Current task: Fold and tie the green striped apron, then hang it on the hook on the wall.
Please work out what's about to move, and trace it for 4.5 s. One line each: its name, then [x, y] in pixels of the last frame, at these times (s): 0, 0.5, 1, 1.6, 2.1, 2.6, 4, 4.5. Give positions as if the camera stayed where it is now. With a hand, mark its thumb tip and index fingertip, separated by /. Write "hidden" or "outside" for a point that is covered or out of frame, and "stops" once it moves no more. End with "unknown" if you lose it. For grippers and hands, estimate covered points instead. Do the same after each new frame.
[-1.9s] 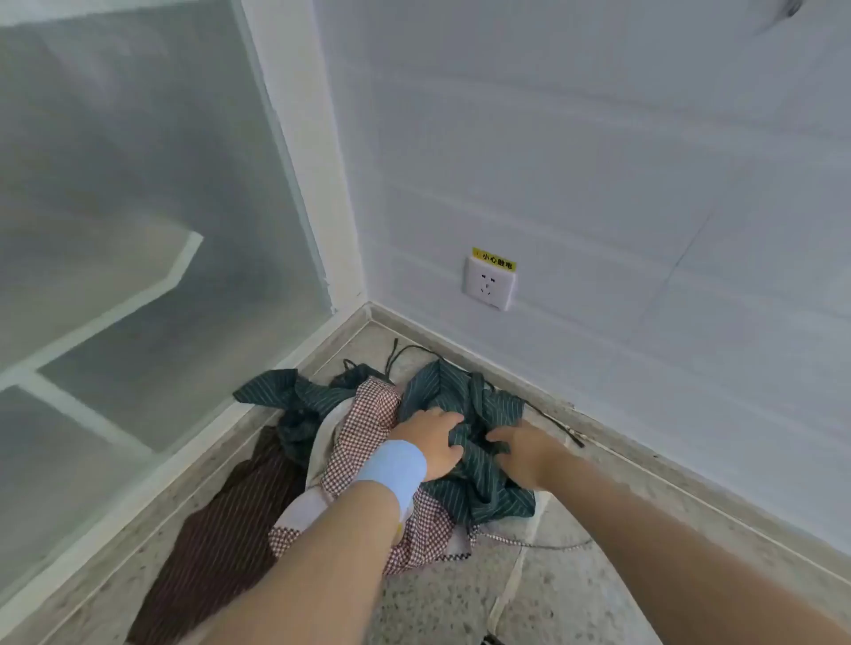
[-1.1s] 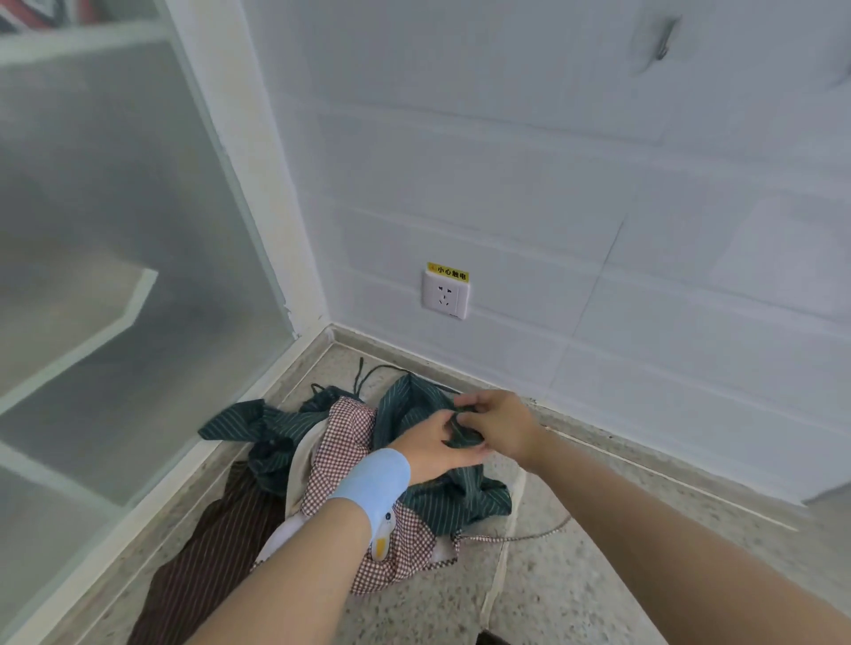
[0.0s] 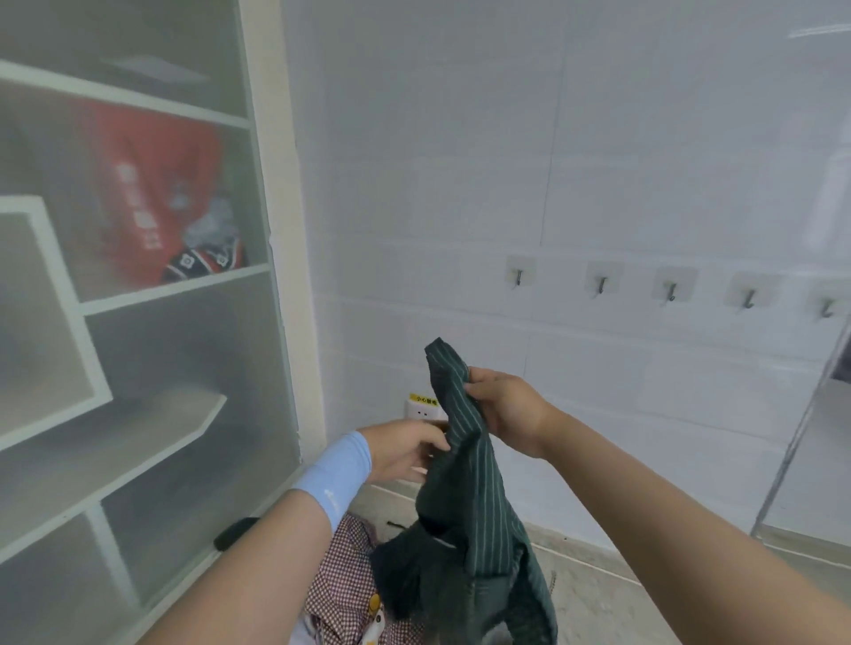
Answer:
green striped apron: [468, 525] [506, 502] [516, 506] [448, 532] [442, 542] [430, 546] [405, 639] outside
left hand: [448, 453]/[468, 449] [409, 352]/[413, 347] [457, 369]/[468, 393] [390, 330]/[410, 329] [401, 405]/[404, 423] [318, 375]/[321, 378] [363, 599]/[371, 593] [362, 554]/[368, 540]
right hand: [463, 392]/[441, 392] [536, 342]/[521, 343] [518, 326]/[501, 329] [547, 317]/[503, 324] [474, 323]/[464, 298] [493, 364]/[502, 367] [444, 572]/[441, 564] [424, 583]/[423, 582]

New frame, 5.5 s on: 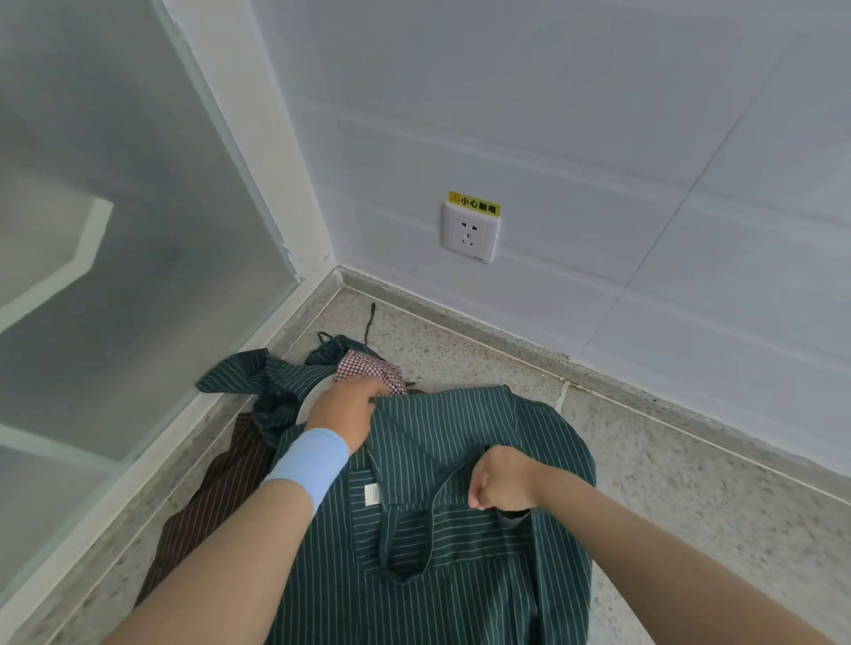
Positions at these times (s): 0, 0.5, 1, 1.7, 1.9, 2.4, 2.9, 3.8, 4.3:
green striped apron: [445, 525] [440, 503] [416, 478] [416, 478] [416, 478] [444, 477] [418, 480] [427, 492] [433, 472]
red checkered apron: [366, 371] [366, 371] [368, 390] [384, 367] [386, 333] [392, 316] stops
green striped apron: [277, 383] [277, 383] [261, 375] [319, 326] [310, 299] stops
brown striped apron: [206, 505] [206, 505] [206, 505] [227, 421] [243, 407] [268, 411] stops
left hand: [363, 402]/[385, 389] [373, 399]/[381, 400] [325, 358]/[324, 365] [338, 346]/[313, 325] [315, 346]/[293, 317] [340, 402]/[336, 400] [407, 462]/[400, 429] [381, 470]/[391, 479] [363, 386]/[354, 400]
right hand: [486, 493]/[473, 504] [494, 405]/[481, 394] [396, 383]/[379, 353] [380, 335]/[383, 325] [368, 326]/[398, 260] [400, 440]/[404, 395] [430, 446]/[447, 406] [478, 470]/[462, 475] [494, 379]/[486, 368]

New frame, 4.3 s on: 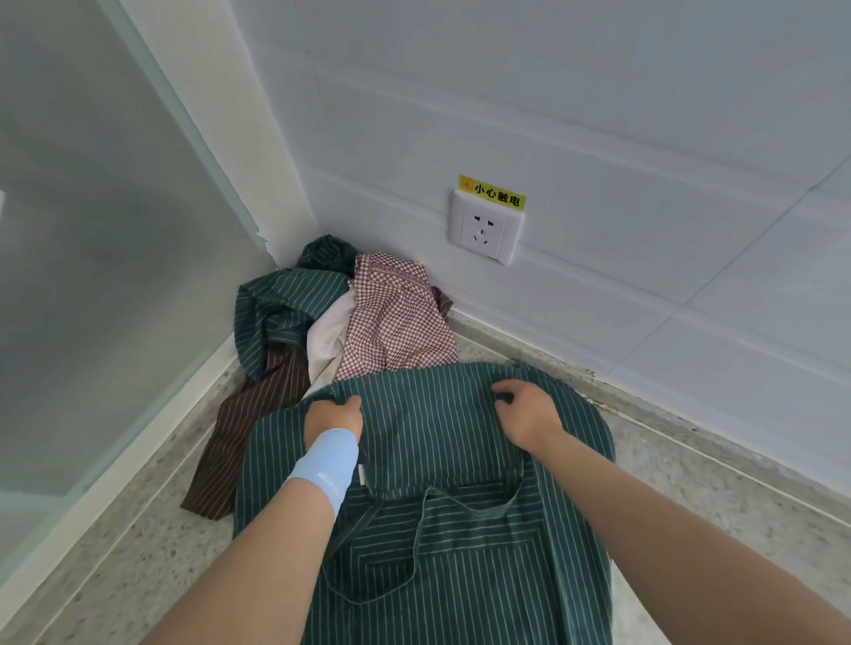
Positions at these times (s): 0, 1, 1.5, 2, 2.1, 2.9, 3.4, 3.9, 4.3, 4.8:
green striped apron: [432, 505] [406, 568] [411, 573] [423, 614] [435, 613] [464, 538] [466, 525] [471, 508] [465, 498] [469, 509]
left hand: [353, 402]/[344, 416] [331, 628]/[315, 570] outside outside outside outside/[394, 585] [344, 529]/[334, 502] [351, 430]/[339, 446] [357, 359]/[369, 323] [396, 515]/[380, 463]
right hand: [505, 398]/[496, 383] outside/[389, 590] outside outside outside [453, 615]/[420, 561] [415, 505]/[351, 460] [414, 398]/[418, 405] [445, 366]/[447, 349] [432, 499]/[426, 450]

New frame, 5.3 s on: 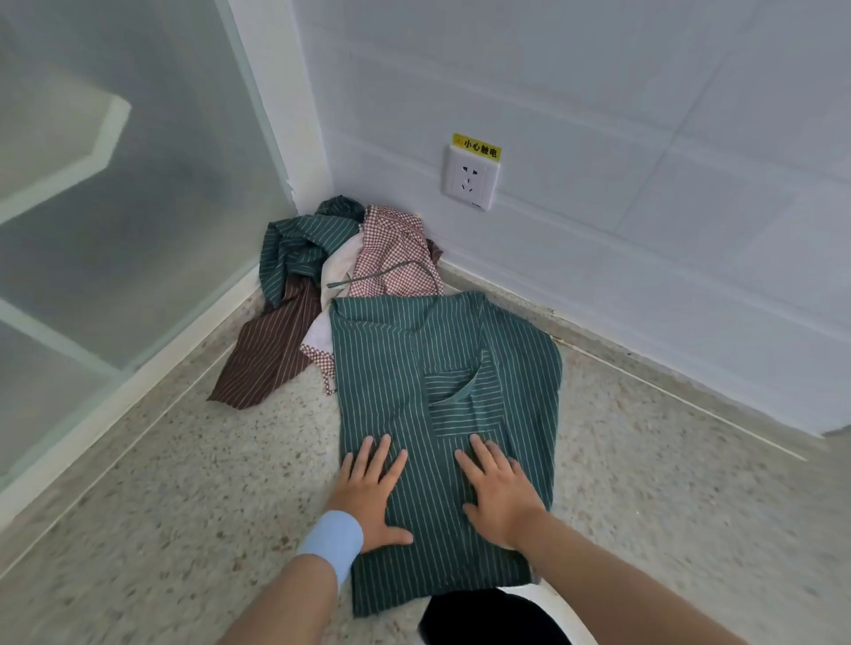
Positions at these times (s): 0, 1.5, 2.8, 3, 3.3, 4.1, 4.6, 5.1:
green striped apron: [445, 439] [418, 424] [390, 432] [397, 433] [392, 436] [399, 440] stops
left hand: [412, 535]/[404, 446] [389, 486]/[396, 463] [480, 395]/[459, 357] [436, 354]/[446, 357] [359, 349]/[356, 345] [362, 360]/[378, 351] [405, 474]/[381, 466] [341, 528]/[341, 534]
right hand: [466, 501]/[461, 446] [464, 480]/[472, 470] [458, 343]/[470, 353] [445, 336]/[452, 333] [408, 335]/[416, 349] [433, 392]/[409, 379] [436, 475]/[417, 466] [392, 571]/[396, 501]

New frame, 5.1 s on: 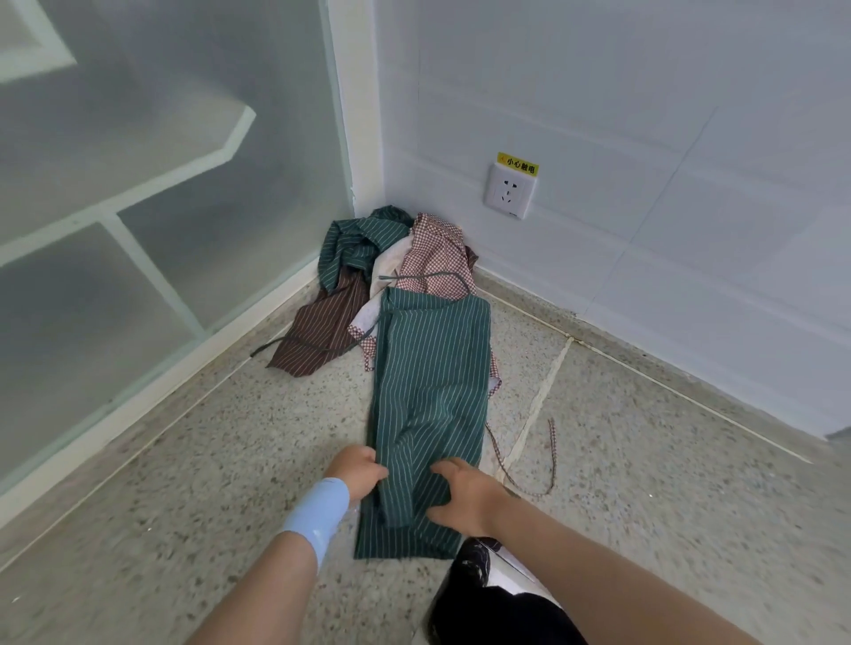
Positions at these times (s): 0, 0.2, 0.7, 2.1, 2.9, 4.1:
green striped apron: [428, 423] [427, 425] [430, 434] [440, 438] [450, 410] [441, 429]
left hand: [385, 473]/[385, 479] [389, 450]/[409, 450] [388, 497]/[371, 478] [418, 499]/[409, 472] [450, 410]/[448, 391] [435, 500]/[420, 459]
right hand: [429, 512]/[432, 459] [398, 522]/[432, 437] [490, 549]/[460, 510] [501, 457]/[511, 471] [508, 388]/[508, 366] [499, 494]/[478, 441]

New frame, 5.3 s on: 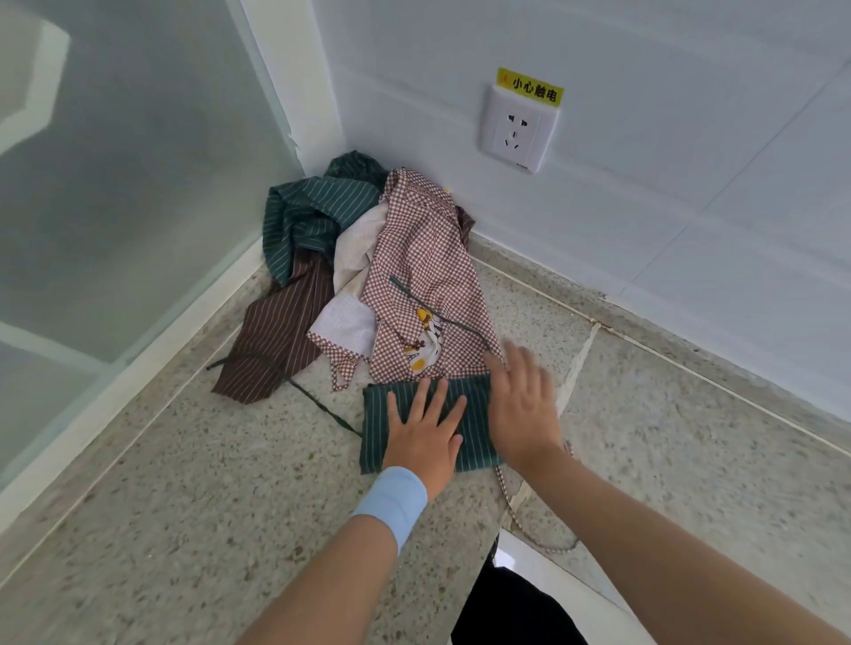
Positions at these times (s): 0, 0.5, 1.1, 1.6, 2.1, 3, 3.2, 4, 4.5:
green striped apron: [436, 426] [442, 428] [443, 420] [444, 408] [447, 399] [450, 377] [449, 373] [422, 377] [404, 437]
left hand: [458, 429]/[460, 392] [403, 438]/[404, 398] [412, 465]/[402, 439] [406, 434]/[416, 411] [413, 447]/[418, 424] [433, 403]/[435, 374] [421, 395]/[436, 363] [405, 391]/[418, 395] [408, 503]/[444, 443]
right hand: [504, 401]/[495, 354] [474, 425]/[473, 382] [476, 444]/[485, 442] [503, 426]/[484, 402] [489, 422]/[490, 406] [482, 394]/[471, 369] [480, 383]/[470, 359] [498, 395]/[489, 330] [439, 380]/[432, 329]

